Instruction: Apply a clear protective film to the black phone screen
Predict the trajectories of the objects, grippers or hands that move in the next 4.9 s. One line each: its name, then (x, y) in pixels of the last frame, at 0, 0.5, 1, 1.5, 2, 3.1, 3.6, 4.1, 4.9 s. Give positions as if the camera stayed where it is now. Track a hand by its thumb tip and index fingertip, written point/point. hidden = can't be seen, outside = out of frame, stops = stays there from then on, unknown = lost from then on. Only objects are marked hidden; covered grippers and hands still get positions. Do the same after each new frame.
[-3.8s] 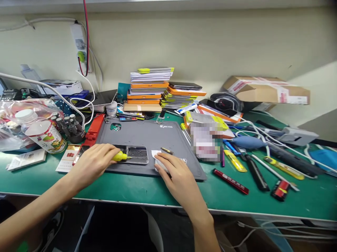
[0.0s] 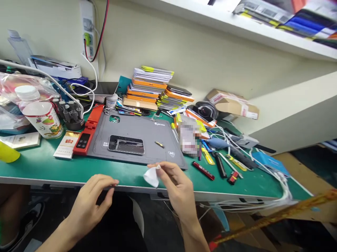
white cleaning cloth: (152, 176) (146, 178) (138, 143) (136, 142) (128, 141) (112, 140) (113, 139) (136, 144) (139, 138)
left hand: (108, 188)/(116, 182) (146, 173)/(140, 175) (97, 150)/(100, 147) (95, 149)/(98, 148) (95, 150)/(98, 150) (81, 148)/(84, 154) (82, 145)/(84, 150) (82, 146)/(84, 151) unknown
right hand: (159, 169)/(155, 168) (157, 168)/(154, 180) (142, 152)/(139, 146) (125, 152)/(132, 137) (118, 156)/(125, 139) (98, 157)/(108, 139) (95, 157)/(107, 137) (125, 156)/(130, 140) (130, 159)/(136, 137)

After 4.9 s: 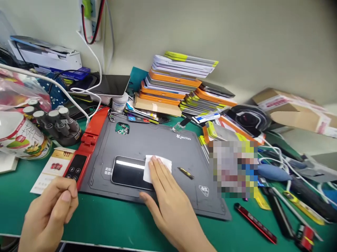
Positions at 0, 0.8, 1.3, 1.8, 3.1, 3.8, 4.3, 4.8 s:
white cleaning cloth: (157, 169) (146, 161) (130, 172) (119, 178) (161, 176) (137, 168) (125, 189) (124, 162)
right hand: (142, 200)/(154, 168) (132, 197)/(141, 161) (113, 210)/(124, 164) (94, 213)/(108, 165) (148, 204)/(157, 171) (120, 206)/(131, 166) (97, 215)/(113, 169) (98, 194)/(117, 159)

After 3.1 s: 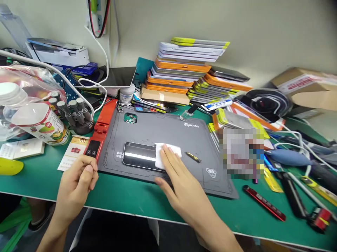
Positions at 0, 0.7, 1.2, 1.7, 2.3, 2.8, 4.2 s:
black-screen smartphone: (146, 156) (146, 156) (146, 156) (146, 156) (146, 156) (146, 156) (149, 138)
white cleaning cloth: (167, 155) (146, 148) (135, 166) (133, 144) (166, 165) (169, 149) (185, 167)
left hand: (89, 163)/(93, 170) (91, 165)/(95, 172) (92, 165)/(96, 171) (91, 162)/(93, 169) (88, 165)/(88, 174) (121, 162)/(120, 161) (146, 150)/(151, 119)
right hand: (155, 181)/(163, 151) (130, 180)/(139, 149) (111, 185)/(123, 151) (111, 169)/(126, 143) (146, 180)/(155, 149) (154, 171)/(160, 148) (170, 134)/(159, 134)

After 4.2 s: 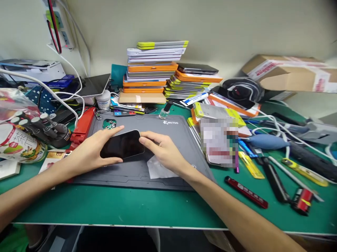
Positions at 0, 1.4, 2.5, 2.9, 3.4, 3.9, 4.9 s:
black-screen smartphone: (123, 145) (131, 169) (127, 163) (127, 153) (122, 148) (120, 145) (121, 143)
left hand: (120, 158)/(122, 126) (123, 161)/(130, 171) (118, 148)/(131, 153) (119, 163)/(126, 141) (112, 150)/(121, 133) (113, 151)/(119, 131) (121, 154)/(119, 129)
right hand: (139, 139)/(132, 139) (143, 143)/(139, 143) (142, 141)/(133, 134) (138, 141)/(133, 126) (137, 163)/(126, 133) (136, 162)/(131, 130) (131, 169)/(124, 164)

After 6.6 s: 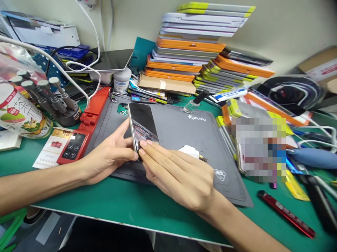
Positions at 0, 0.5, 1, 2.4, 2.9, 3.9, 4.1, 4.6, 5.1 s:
black-screen smartphone: (144, 129) (145, 130) (157, 152) (154, 151) (142, 147) (136, 149) stops
white cleaning cloth: (189, 152) (189, 152) (189, 152) (189, 152) (181, 148) (168, 142) (147, 144) (140, 145) (137, 144)
left hand: (141, 158)/(143, 114) (140, 158)/(143, 115) (142, 177)/(156, 131) (146, 184)/(151, 141) (125, 157)/(139, 136) (123, 161)/(129, 127) (123, 161)/(126, 127) (124, 161)/(125, 132) (105, 112)/(120, 115)
right hand: (147, 163)/(140, 155) (148, 162)/(136, 157) (181, 123)/(171, 107) (157, 162)/(150, 123) (136, 159)/(151, 135) (179, 131)/(182, 133) (157, 142)/(157, 143) (150, 170)/(139, 147) (145, 164)/(134, 143)

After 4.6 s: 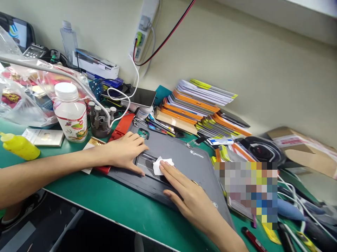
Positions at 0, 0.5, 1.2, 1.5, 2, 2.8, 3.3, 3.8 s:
white cleaning cloth: (163, 166) (161, 164) (153, 166) (145, 162) (149, 173) (144, 165) (142, 162) (171, 180)
left hand: (144, 176)/(146, 152) (145, 135)/(150, 139) (146, 132)/(150, 139) (145, 133)/(148, 138) (144, 135)/(148, 140) (145, 137)/(148, 139) (145, 139)/(147, 141) (142, 141)/(146, 144)
right hand: (165, 189)/(158, 167) (162, 182)/(154, 163) (150, 184)/(145, 163) (142, 180)/(139, 159) (146, 200)/(144, 174) (138, 182)/(138, 164) (139, 174)/(136, 161) (171, 199)/(169, 179)

